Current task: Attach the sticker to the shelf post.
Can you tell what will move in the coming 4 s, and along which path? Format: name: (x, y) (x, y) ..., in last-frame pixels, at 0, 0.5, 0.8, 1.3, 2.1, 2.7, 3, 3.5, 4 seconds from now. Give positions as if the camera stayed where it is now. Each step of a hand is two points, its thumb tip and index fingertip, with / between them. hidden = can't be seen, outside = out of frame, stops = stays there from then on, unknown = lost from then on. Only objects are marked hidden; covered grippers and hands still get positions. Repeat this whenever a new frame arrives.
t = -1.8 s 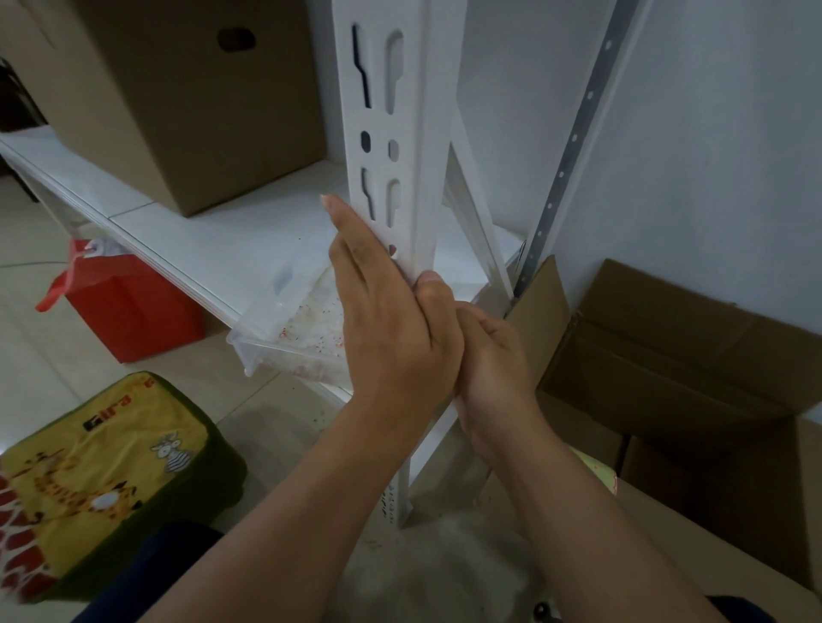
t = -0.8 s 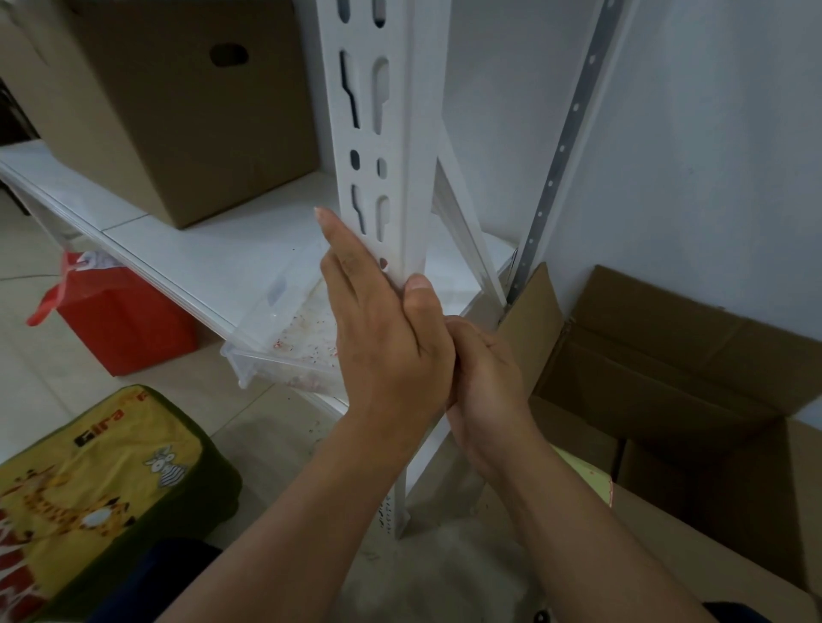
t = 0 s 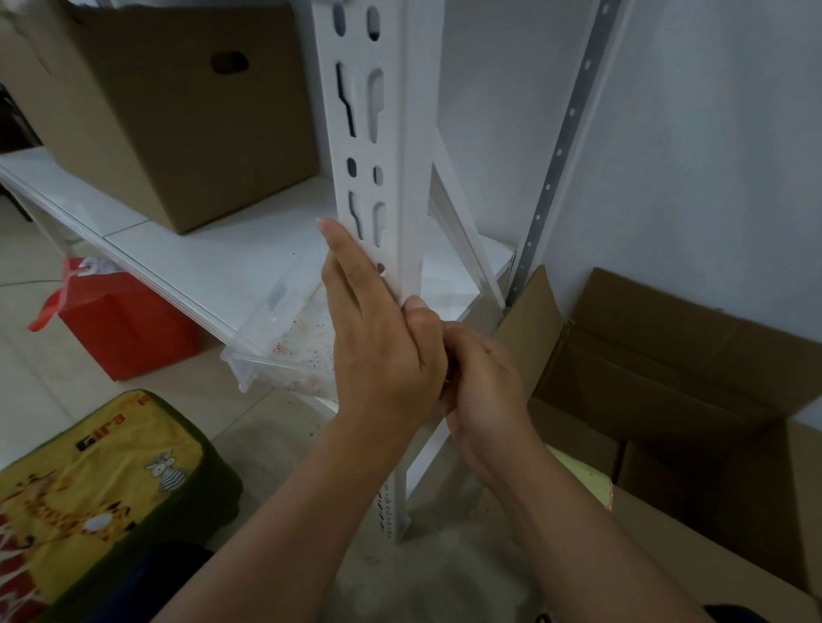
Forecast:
left hand: (404, 285)/(316, 214) (407, 289)/(328, 211) (408, 281)/(321, 213) (406, 288)/(320, 218) (410, 290)/(326, 215) (413, 294)/(326, 214) (412, 295)/(325, 215) (423, 274)/(334, 216) (422, 271)/(337, 218)
right hand: (439, 322)/(401, 342) (441, 322)/(401, 340) (441, 322)/(406, 347) (444, 325)/(402, 342) (446, 323)/(401, 341) (434, 328)/(400, 331) (457, 330)/(413, 345) (463, 330)/(417, 342) (464, 329)/(416, 344)

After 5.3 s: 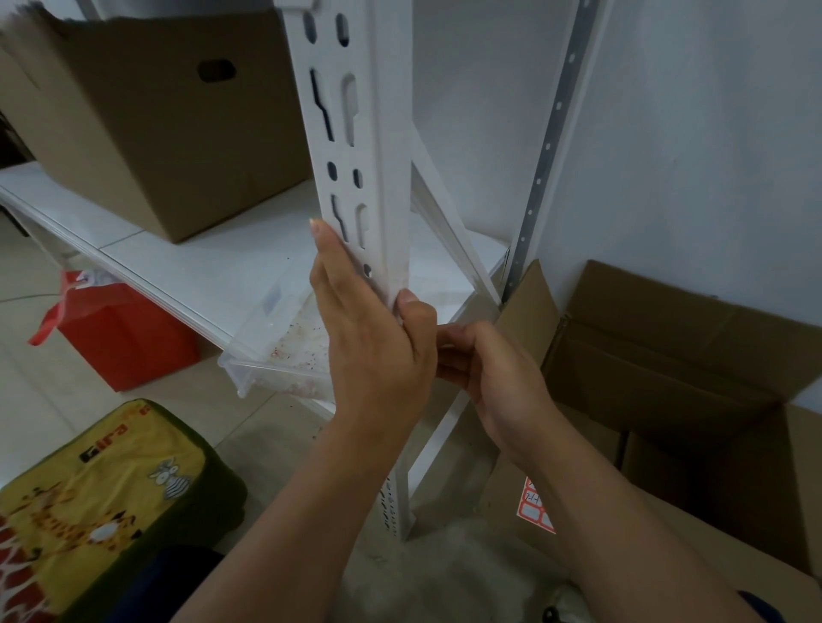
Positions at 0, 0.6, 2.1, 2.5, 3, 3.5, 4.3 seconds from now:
left hand: (403, 285)/(311, 221) (401, 288)/(309, 222) (374, 326)/(378, 300) (410, 340)/(407, 326) (421, 345)/(408, 344) (421, 342)/(408, 339) (429, 352)/(425, 320)
right hand: (456, 328)/(406, 338) (455, 328)/(408, 346) (447, 319)/(413, 315) (436, 345)/(414, 332) (425, 374)/(443, 366) (421, 376)/(429, 365) (456, 335)/(424, 355)

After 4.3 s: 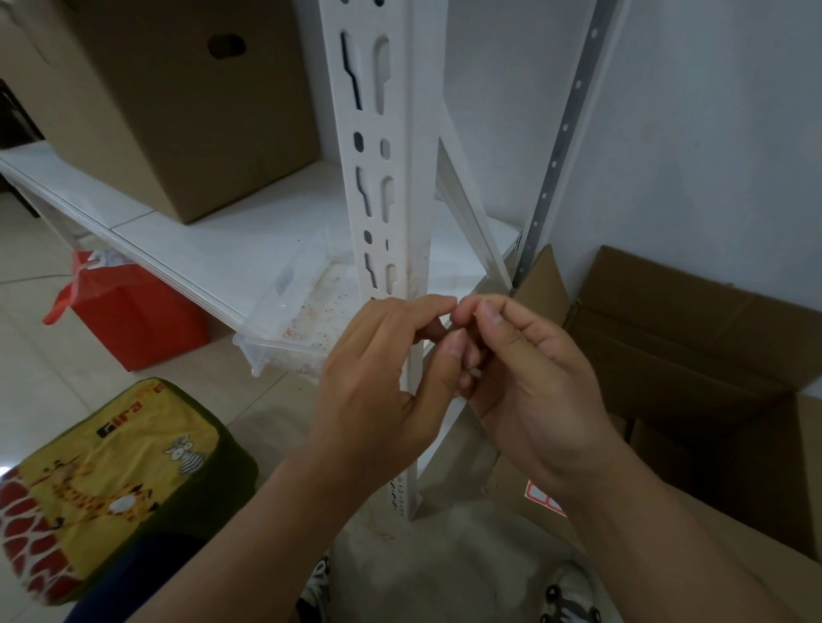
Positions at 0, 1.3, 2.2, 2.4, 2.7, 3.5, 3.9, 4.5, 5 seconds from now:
left hand: (451, 329)/(446, 298) (412, 272)/(349, 203) (434, 243)/(333, 161) (433, 249)/(338, 170) (423, 263)/(337, 175) (369, 254)/(389, 234) (372, 257)/(388, 241) (381, 261)/(388, 241) (392, 262)/(385, 232)
right hand: (479, 312)/(447, 331) (437, 296)/(430, 252) (462, 313)/(440, 298) (467, 312)/(444, 299) (451, 296)/(429, 288) (426, 261)/(401, 250) (424, 263)/(412, 248) (424, 258)/(411, 247) (429, 261)/(402, 259)

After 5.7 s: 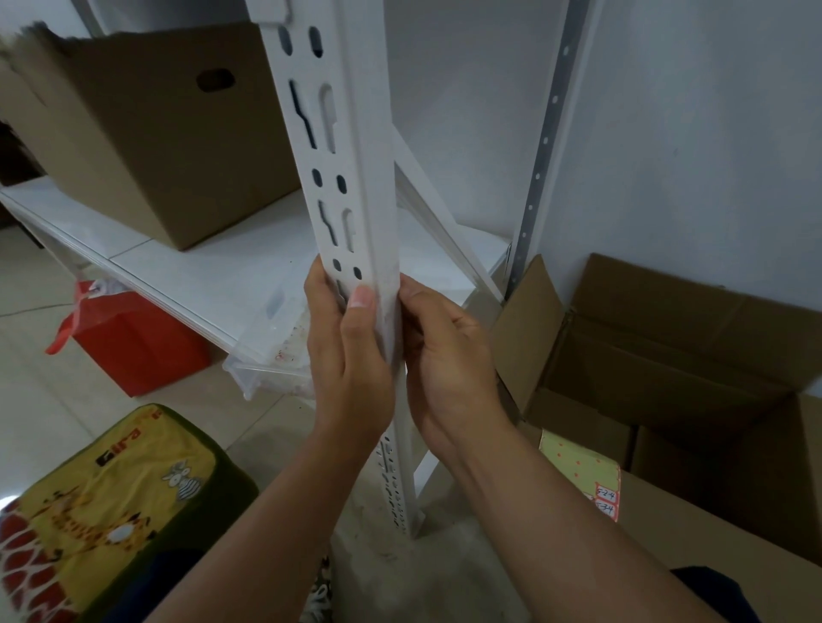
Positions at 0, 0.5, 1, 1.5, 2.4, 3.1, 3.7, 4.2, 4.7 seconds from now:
right hand: (402, 289)/(376, 280) (401, 303)/(374, 291) (399, 291)/(377, 278) (400, 299)/(399, 288) (400, 321)/(405, 306) (394, 321)/(402, 304) (400, 318)/(403, 305) (396, 325)/(400, 314) (395, 326)/(398, 315)

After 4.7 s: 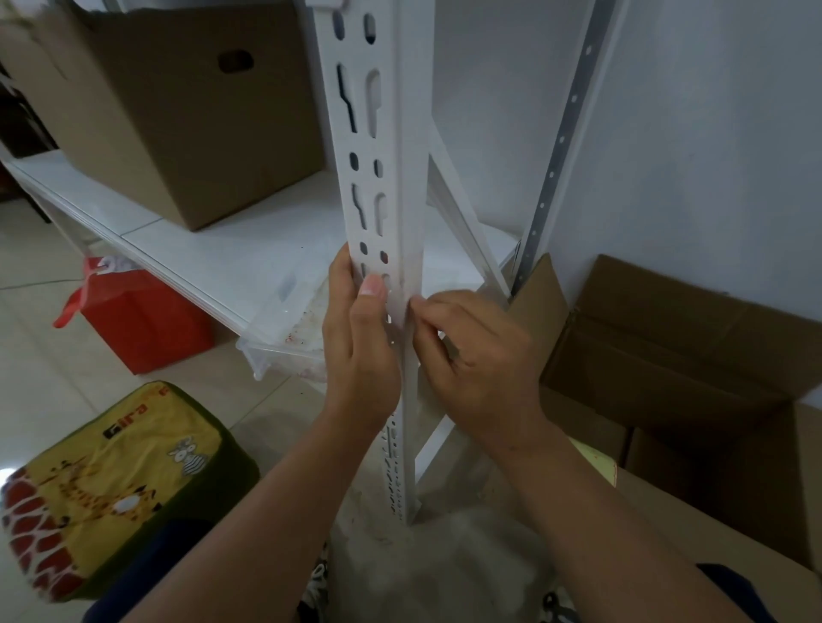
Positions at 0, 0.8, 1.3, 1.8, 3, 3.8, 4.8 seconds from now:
left hand: (374, 279)/(390, 253) (379, 279)/(389, 249) (384, 284)/(392, 250) (378, 282)/(391, 252) (364, 276)/(394, 252) (473, 347)/(481, 324) (477, 330)/(492, 364)
right hand: (416, 311)/(418, 301) (415, 309)/(417, 299) (410, 316)/(418, 297) (418, 308)/(420, 300) (402, 304)/(419, 298) (502, 327)/(482, 343) (514, 338)/(480, 357)

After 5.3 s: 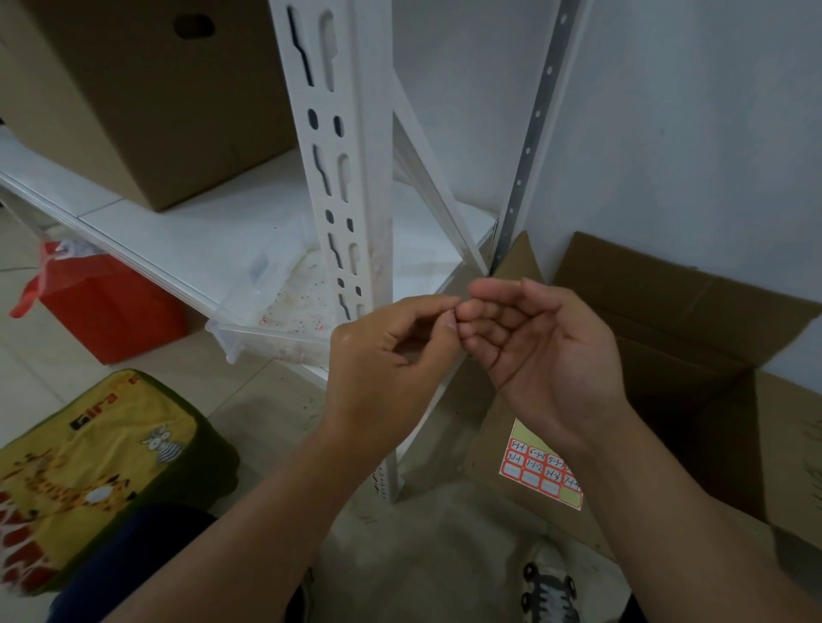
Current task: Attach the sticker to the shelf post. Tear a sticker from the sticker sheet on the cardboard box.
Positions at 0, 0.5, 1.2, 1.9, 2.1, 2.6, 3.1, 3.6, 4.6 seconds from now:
yellow sticker sheet with red-bordered labels: (539, 468) (539, 468) (539, 468) (539, 468) (539, 468) (555, 452) (608, 400) (676, 356) (645, 406)
left hand: (450, 311)/(463, 286) (473, 299)/(454, 375) (584, 374)/(579, 376) (560, 358)/(563, 388) (577, 369)/(557, 419) (579, 431)/(533, 389) (585, 365)/(577, 311) (600, 303)/(557, 211) (629, 334)/(645, 356)
right hand: (519, 287)/(465, 296) (503, 313)/(500, 380) (576, 375)/(575, 382) (622, 394)/(618, 399) (640, 414)/(637, 371) (657, 413)/(665, 402) (688, 385)/(687, 397) (699, 370)/(677, 365) (657, 353)/(656, 321)

